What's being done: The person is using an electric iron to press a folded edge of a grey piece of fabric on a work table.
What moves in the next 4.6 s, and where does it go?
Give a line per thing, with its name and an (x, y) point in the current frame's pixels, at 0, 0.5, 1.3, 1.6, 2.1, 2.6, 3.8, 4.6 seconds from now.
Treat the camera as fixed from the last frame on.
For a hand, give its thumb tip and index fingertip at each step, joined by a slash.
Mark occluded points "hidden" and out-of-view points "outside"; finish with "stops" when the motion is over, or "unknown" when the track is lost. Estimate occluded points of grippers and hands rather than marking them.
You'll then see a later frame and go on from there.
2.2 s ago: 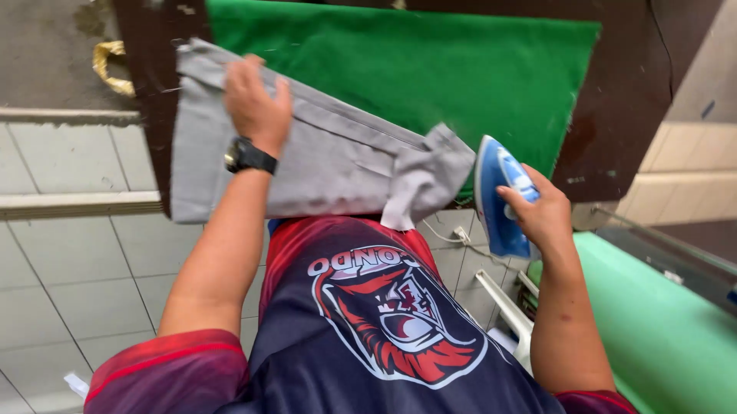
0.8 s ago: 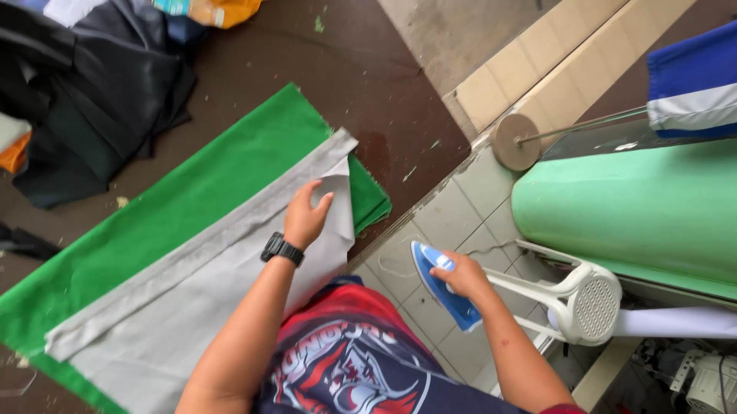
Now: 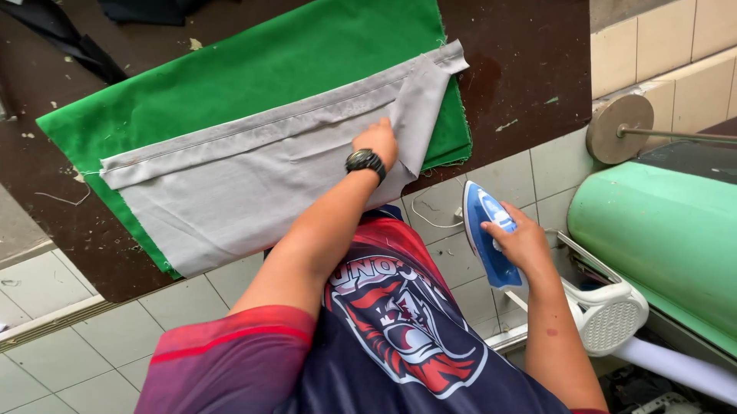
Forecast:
blue and white electric iron: (492, 236) (481, 231) (454, 175) (458, 175) (410, 203) (325, 246) (249, 261) (234, 249)
grey fabric piece: (282, 167) (311, 158) (300, 165) (299, 166) (284, 171) (279, 167) (267, 170) (272, 165)
left hand: (392, 139)/(384, 131) (274, 122)/(275, 96) (155, 184)/(141, 182) (143, 203)/(127, 204) (103, 200)/(96, 201) (104, 201)/(78, 197) (183, 147)/(183, 150) (154, 151)/(164, 154)
right hand: (485, 223)/(505, 205) (489, 225)/(490, 203) (449, 152)/(449, 136) (456, 148)/(454, 132) (405, 177)/(405, 160) (316, 231)/(326, 209) (236, 260)/(250, 229) (198, 260)/(209, 228)

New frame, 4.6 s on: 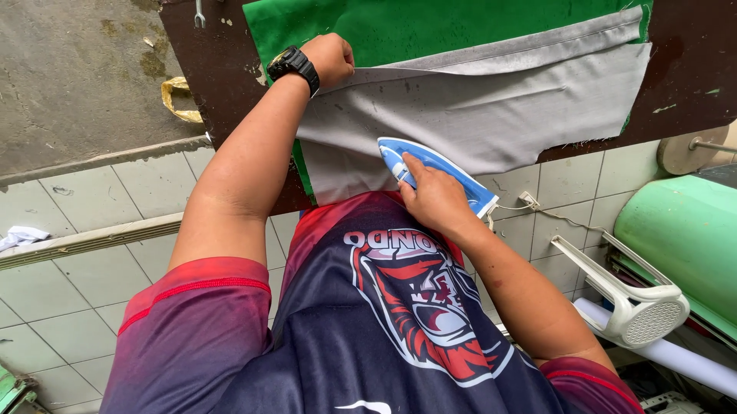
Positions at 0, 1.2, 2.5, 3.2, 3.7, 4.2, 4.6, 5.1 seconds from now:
blue and white electric iron: (438, 178) (517, 180) (626, 169) (647, 160) (639, 157) (651, 150) (647, 156) (629, 191)
grey fabric piece: (461, 103) (453, 106) (463, 114) (456, 109) (465, 107) (467, 108) (513, 107) (499, 94)
left hand: (343, 68)/(349, 74) (350, 73)/(350, 76) (501, 42)/(494, 44) (558, 28)/(549, 34) (570, 25)/(560, 33) (570, 26)/(560, 34) (582, 33)/(564, 37) (505, 40)/(504, 35)
right hand: (402, 184)/(407, 155) (528, 168)/(532, 147) (641, 149)/(629, 132) (665, 139)/(655, 128) (652, 138)/(639, 125) (644, 142)/(637, 124) (653, 145)/(650, 131) (625, 180)/(606, 161)

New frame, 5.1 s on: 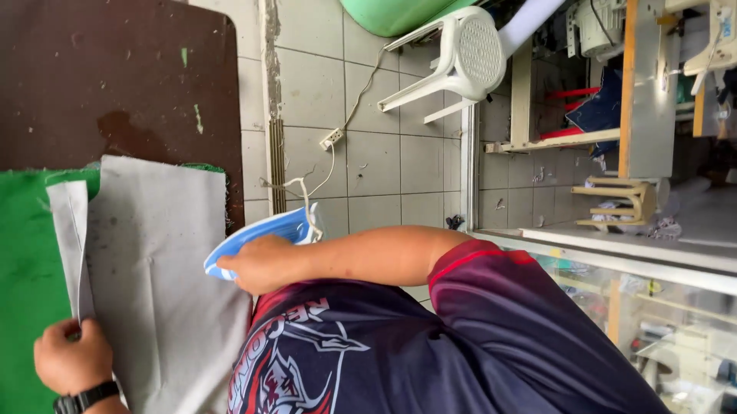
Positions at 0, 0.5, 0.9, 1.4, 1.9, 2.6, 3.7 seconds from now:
blue and white electric iron: (265, 244) (254, 283) (241, 309) (230, 350) (214, 372) (214, 388) (86, 311)
grey fabric piece: (155, 299) (153, 315) (151, 329) (143, 328) (145, 349) (152, 356) (168, 367)
right hand: (241, 276)/(224, 271) (241, 319)/(217, 316) (225, 340)/(205, 325) (211, 365)/(195, 346) (174, 373)/(168, 355) (205, 405)/(189, 383) (111, 325)/(70, 323)

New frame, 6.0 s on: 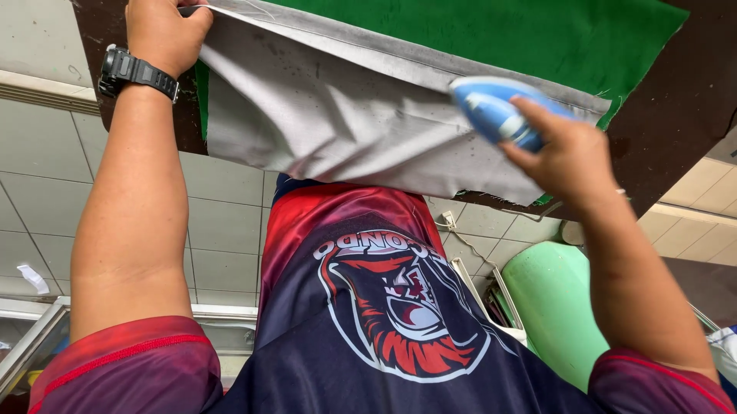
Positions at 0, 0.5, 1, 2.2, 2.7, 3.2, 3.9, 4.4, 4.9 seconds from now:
blue and white electric iron: (512, 115) (425, 86) (446, 73) (394, 46) (314, 38) (444, 44) (520, 198) (527, 225) (528, 221)
grey fabric piece: (386, 109) (373, 101) (356, 91) hidden hidden (345, 90) (373, 102) (387, 105) (408, 104)
right hand: (502, 147)/(514, 98) (399, 105)/(408, 61) (437, 82)/(449, 37) (373, 77)/(377, 24) (297, 65)/(296, 12) (437, 59)/(450, 11) (515, 198)/(541, 173) (544, 218)/(551, 191) (544, 214)/(551, 194)

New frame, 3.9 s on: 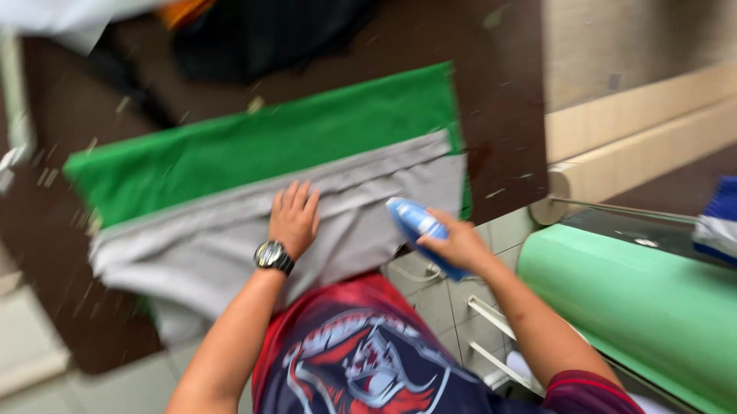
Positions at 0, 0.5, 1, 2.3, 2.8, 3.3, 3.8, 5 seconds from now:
blue and white electric iron: (426, 236) (450, 250) (457, 244) (461, 246) (471, 235) (477, 233) (483, 221) (451, 253)
grey fabric piece: (282, 236) (297, 230) (312, 221) (332, 212) (325, 216) (332, 216) (342, 214) (305, 229)
left hand: (313, 213)/(315, 192) (355, 176)/(355, 172) (395, 159)/(388, 157) (398, 146)/(397, 150) (389, 164)/(386, 154) (369, 169)/(365, 167) (354, 170)/(352, 165) (366, 159)/(362, 164)
right hand: (421, 239)/(429, 210) (455, 238)/(450, 216) (462, 233)/(460, 214) (464, 226)/(454, 213) (478, 227)/(475, 208) (481, 227)/(489, 207) (489, 217)/(490, 199) (453, 243)/(447, 224)

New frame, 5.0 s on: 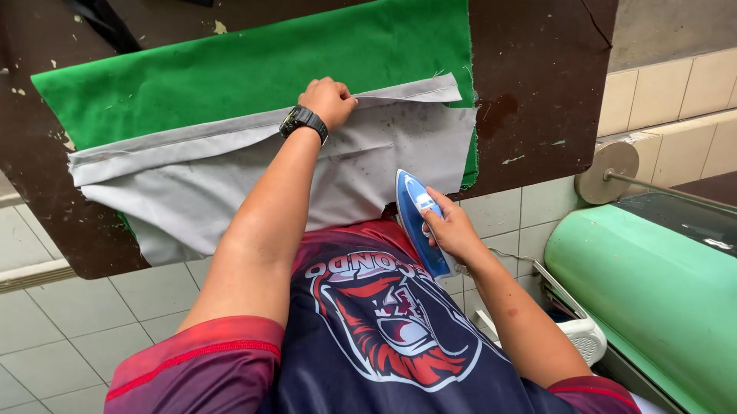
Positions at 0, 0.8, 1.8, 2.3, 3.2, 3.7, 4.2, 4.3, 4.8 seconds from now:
blue and white electric iron: (425, 223) (420, 223) (411, 217) (447, 197) (443, 214) (440, 135) (445, 99) (462, 81) (549, 153)
left hand: (353, 101)/(348, 107) (353, 98)/(350, 105) (349, 113)/(347, 106) (404, 93)/(399, 90) (405, 83)/(403, 89) (402, 82)/(400, 87) (398, 90)/(396, 90) (398, 89)/(395, 90) (392, 92)/(387, 95)
right hand: (427, 212)/(429, 190) (416, 208)/(417, 185) (407, 206)/(409, 181) (449, 185)/(454, 164) (445, 199)/(446, 180) (439, 138)/(451, 111) (449, 85)/(464, 61) (459, 74)/(486, 51) (579, 144)/(563, 156)

